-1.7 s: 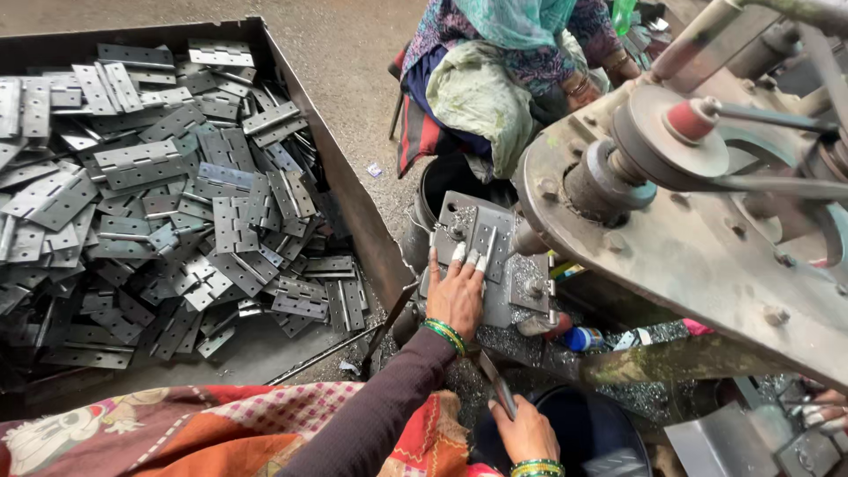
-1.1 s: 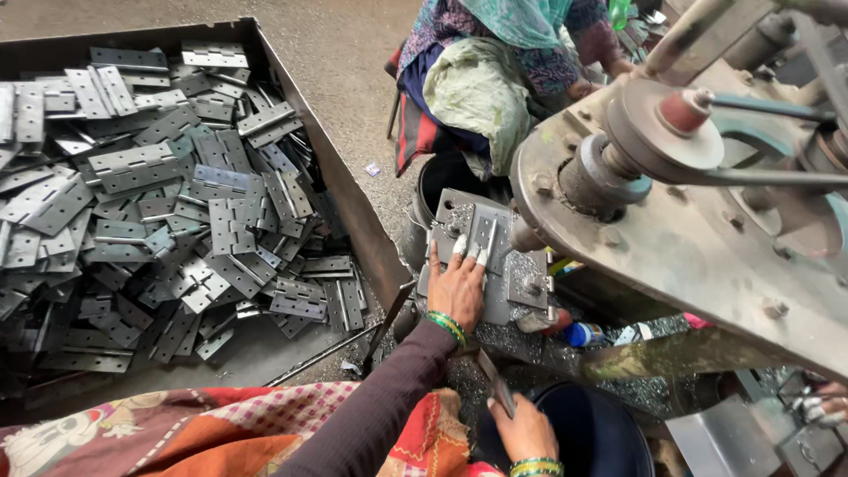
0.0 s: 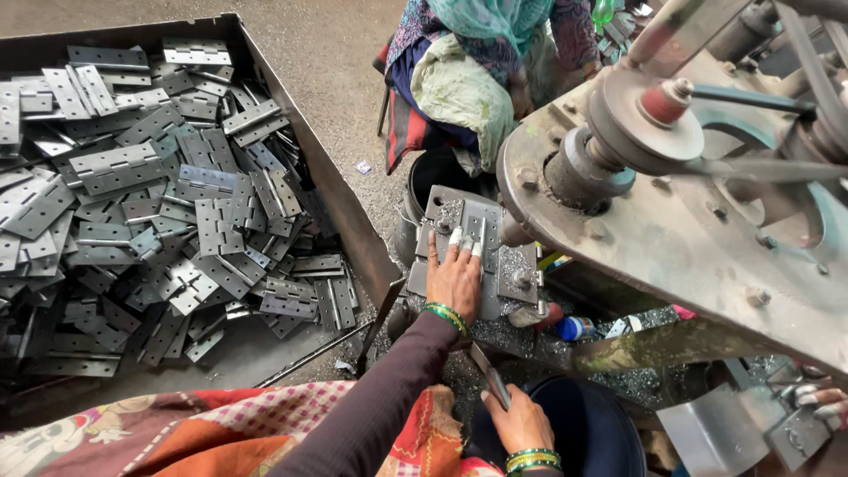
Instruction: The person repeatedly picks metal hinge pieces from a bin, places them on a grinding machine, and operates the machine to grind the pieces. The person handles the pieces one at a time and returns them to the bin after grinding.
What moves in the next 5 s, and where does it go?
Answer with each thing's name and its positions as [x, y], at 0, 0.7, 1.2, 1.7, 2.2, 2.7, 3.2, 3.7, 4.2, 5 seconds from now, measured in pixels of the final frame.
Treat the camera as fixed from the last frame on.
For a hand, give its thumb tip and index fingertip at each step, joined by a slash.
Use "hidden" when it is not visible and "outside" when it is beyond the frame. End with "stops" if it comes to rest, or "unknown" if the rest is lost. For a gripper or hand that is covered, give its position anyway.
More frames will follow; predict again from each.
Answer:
steel butt hinge: [335, 303] [335, 303] [335, 303] [335, 303] [335, 303] [331, 296] [395, 287] [472, 289] [477, 275] [476, 277]
metal machine lever: [490, 378] [479, 386] [473, 386] [486, 380] [486, 371] [485, 375] [484, 380] [481, 378] [482, 380] [480, 385]
left hand: [469, 270]/[471, 250] [464, 262]/[469, 241] [457, 272]/[464, 259] [450, 320]/[459, 291] [335, 305]/[312, 271] [336, 299]/[321, 288] [392, 303]/[385, 291] [461, 315]/[456, 287] [483, 304]/[467, 261] [474, 317]/[469, 271]
right hand: [487, 395]/[501, 402] [466, 398]/[484, 412] [469, 395]/[488, 411] [480, 395]/[494, 394] [480, 388]/[491, 392] [479, 394]/[492, 400] [482, 398]/[496, 400] [480, 395]/[495, 398] stops

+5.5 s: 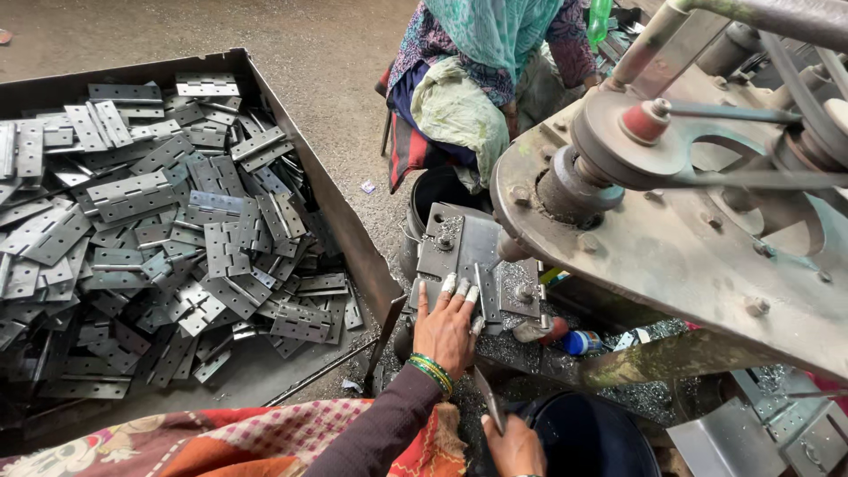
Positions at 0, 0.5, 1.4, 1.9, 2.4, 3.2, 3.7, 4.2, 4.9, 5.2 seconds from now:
steel butt hinge: [478, 294] [478, 294] [481, 277] [479, 277] [479, 265] [479, 262] [476, 261] [478, 257] [481, 254] [482, 247]
left hand: [474, 324]/[471, 285] [474, 327]/[472, 288] [469, 302]/[474, 280] [462, 302]/[469, 275] [463, 289]/[467, 275] [458, 287]/[463, 271] [454, 282]/[460, 267] [452, 278]/[458, 260] [457, 278]/[465, 266] [461, 269]/[466, 256]

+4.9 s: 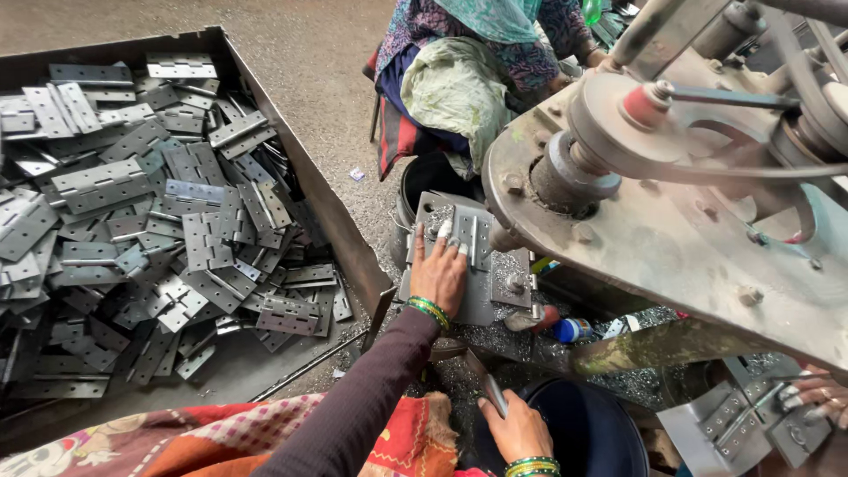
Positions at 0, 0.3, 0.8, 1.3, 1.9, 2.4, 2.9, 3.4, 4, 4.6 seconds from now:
steel butt hinge: [472, 242] [473, 236] [472, 240] [471, 239] [472, 238] [472, 235] [472, 291] [479, 302] [465, 292] [468, 276]
metal machine lever: [488, 383] [477, 393] [485, 386] [486, 382] [485, 383] [473, 392] [485, 386] [481, 380] [485, 381] [479, 391]
left hand: [448, 268]/[456, 255] [452, 258]/[457, 245] [455, 259]/[461, 239] [452, 260]/[457, 243] [452, 257]/[459, 239] [455, 254]/[464, 230] [465, 330]/[457, 285] [459, 306]/[467, 293] [465, 317]/[460, 284] [468, 313]/[461, 276]

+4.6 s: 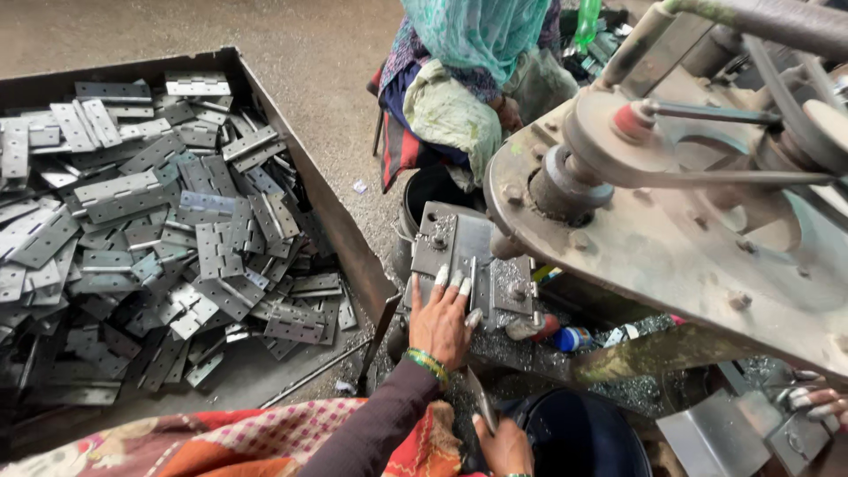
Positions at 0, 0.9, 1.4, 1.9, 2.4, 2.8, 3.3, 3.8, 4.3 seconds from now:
steel butt hinge: [470, 285] [468, 287] [469, 285] [472, 273] [472, 267] [471, 258] stops
left hand: [471, 321]/[463, 284] [458, 319]/[459, 286] [458, 319]/[459, 289] [463, 301]/[463, 271] [459, 296]/[462, 273] [458, 283]/[461, 261] [461, 290]/[461, 269] [458, 293]/[460, 271] [461, 283]/[464, 260]

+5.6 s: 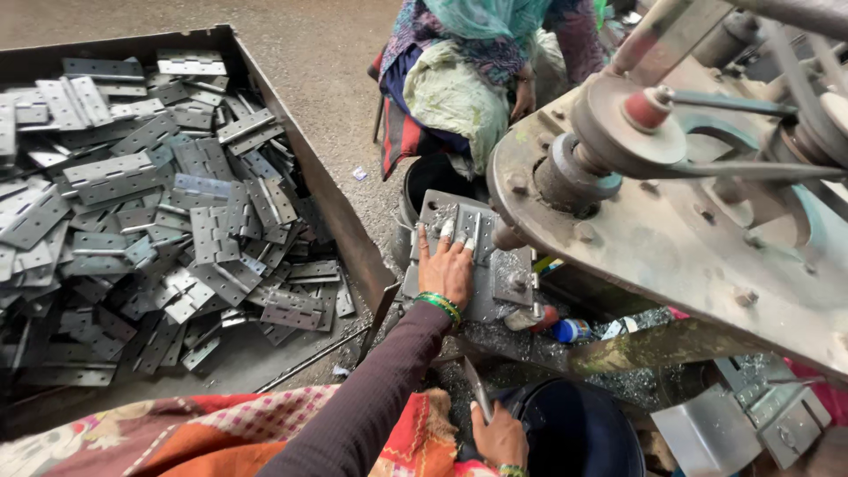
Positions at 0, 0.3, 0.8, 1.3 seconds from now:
steel butt hinge: [474, 238] [473, 239] [472, 234] [474, 208]
left hand: [456, 265]/[464, 251] [457, 265]/[462, 250] [455, 268]/[462, 252] [467, 285]/[465, 256]

